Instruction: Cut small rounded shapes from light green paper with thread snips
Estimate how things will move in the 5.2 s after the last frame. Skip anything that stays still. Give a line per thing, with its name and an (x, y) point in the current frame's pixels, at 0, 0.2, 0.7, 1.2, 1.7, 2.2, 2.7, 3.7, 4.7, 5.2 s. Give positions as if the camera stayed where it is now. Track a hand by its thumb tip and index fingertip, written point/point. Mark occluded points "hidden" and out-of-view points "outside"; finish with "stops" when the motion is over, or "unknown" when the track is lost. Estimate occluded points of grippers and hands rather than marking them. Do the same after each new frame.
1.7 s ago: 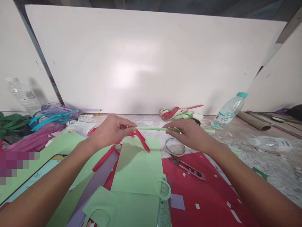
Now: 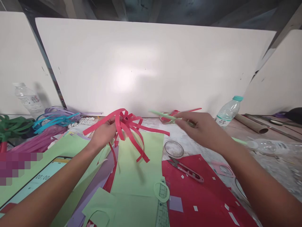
light green rolled paper stick: (193, 126) (183, 131) (184, 132) (191, 138) (193, 142) (194, 145) (195, 145) (198, 138) (188, 142) (188, 142)
bunch of red paper strips: (126, 124) (128, 125) (132, 128) (132, 129) (133, 128) (139, 128) (140, 129) hidden (116, 128) (103, 122)
left hand: (124, 122)/(123, 127) (124, 123)/(122, 132) (128, 123)/(130, 129) (129, 122)/(131, 124) (128, 121)/(132, 121) (136, 123)/(138, 121) (134, 124)/(137, 122) unknown
right hand: (178, 121)/(172, 120) (166, 129)/(158, 126) (168, 130)/(158, 127) (168, 132)/(158, 131) (167, 134)/(161, 137) (164, 133)/(161, 139) (163, 134)/(158, 136) (169, 132)/(170, 138) (149, 205)/(149, 181) (164, 156)/(162, 160)

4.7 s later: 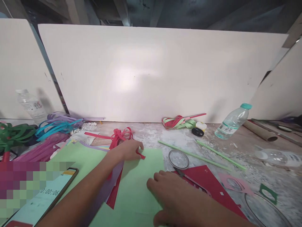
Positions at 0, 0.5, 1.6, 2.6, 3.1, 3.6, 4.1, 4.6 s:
bunch of red paper strips: (120, 137) (107, 132) (92, 143) stops
small light green paper piece: hidden (164, 169) hidden (151, 155) (155, 141) (138, 131) (140, 134) (143, 136)
pink-handled thread snips: (191, 180) (191, 180) (191, 180) (191, 180) (191, 180) (194, 186) (187, 178) (262, 117)
left hand: (140, 156)/(142, 151) (136, 137)/(138, 132) (141, 158)/(143, 157) (149, 135)/(155, 140) (158, 145)/(155, 151) (143, 136)/(143, 137) (145, 139)/(145, 142) (146, 140)/(145, 144)
right hand: (156, 225)/(155, 196) (170, 169)/(168, 173) unknown

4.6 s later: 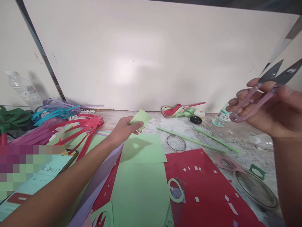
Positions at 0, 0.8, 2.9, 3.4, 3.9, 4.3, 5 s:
small light green paper piece: (141, 119) (153, 131) (147, 121) (150, 123) (152, 125) stops
pink-handled thread snips: (262, 92) (180, 127) (163, 127) stops
left hand: (144, 123)/(143, 127) (158, 135)/(153, 142) (150, 124)/(149, 130) (155, 128)/(153, 133) (155, 129)/(157, 134) (156, 130)/(159, 131) (156, 130)/(154, 138)
right hand: (268, 85)/(253, 90) (165, 130)/(164, 134) (165, 126)/(165, 138) stops

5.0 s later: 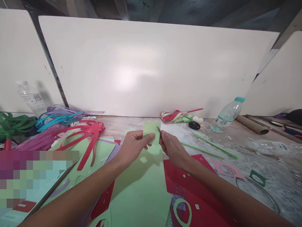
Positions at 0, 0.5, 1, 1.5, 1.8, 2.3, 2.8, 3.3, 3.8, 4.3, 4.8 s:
small light green paper piece: (151, 131) (151, 131) (151, 131) (149, 130) (148, 132) (147, 131) (145, 129) (146, 131) (147, 131) (146, 131) (141, 121)
left hand: (155, 135)/(153, 143) (154, 134)/(149, 144) (153, 133)/(148, 143) (152, 131)/(147, 141) (153, 132)/(147, 143) (152, 132)/(148, 142) (153, 132)/(145, 141) (153, 133)/(150, 142) (154, 135)/(152, 142) (153, 133)/(152, 141) (143, 127)/(142, 132)

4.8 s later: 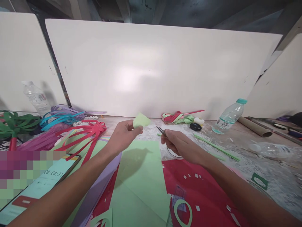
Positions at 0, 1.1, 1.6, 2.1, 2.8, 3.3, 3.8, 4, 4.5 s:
small light green paper piece: (141, 121) (152, 131) (152, 134) (152, 134) (152, 132) (151, 131) (151, 132) stops
pink-handled thread snips: (164, 133) (160, 135) (160, 135) (160, 135) (160, 136) (158, 138) stops
left hand: (143, 127)/(142, 132) (155, 136)/(152, 147) (157, 138)/(153, 147) (156, 138)/(152, 148) (155, 136)/(150, 147) stops
right hand: (165, 131)/(164, 147) (162, 131)/(164, 147) (162, 131)/(166, 148) (160, 133)/(167, 150) stops

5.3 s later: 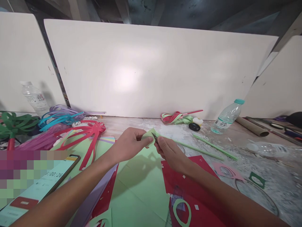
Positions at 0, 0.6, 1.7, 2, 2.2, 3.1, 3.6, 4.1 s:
small light green paper piece: (150, 136) (148, 138) (145, 140) (145, 139) (145, 140) (145, 139) (148, 133) (154, 140)
pink-handled thread snips: (157, 139) (156, 141) (155, 142) (155, 142) (155, 142) (155, 141) (164, 133) (168, 131)
left hand: (153, 139)/(146, 148) (150, 139)/(139, 145) (149, 141)/(140, 147) (149, 140)/(141, 147) (149, 141)/(139, 147) (149, 140)/(137, 145) (149, 132)/(144, 142) (154, 140)/(153, 147)
right hand: (159, 136)/(162, 151) (159, 137)/(162, 152) (157, 140)/(162, 153) (157, 139)/(162, 152) (157, 138)/(161, 152) (157, 137)/(161, 152) (156, 135)/(157, 138) (158, 134)/(162, 140)

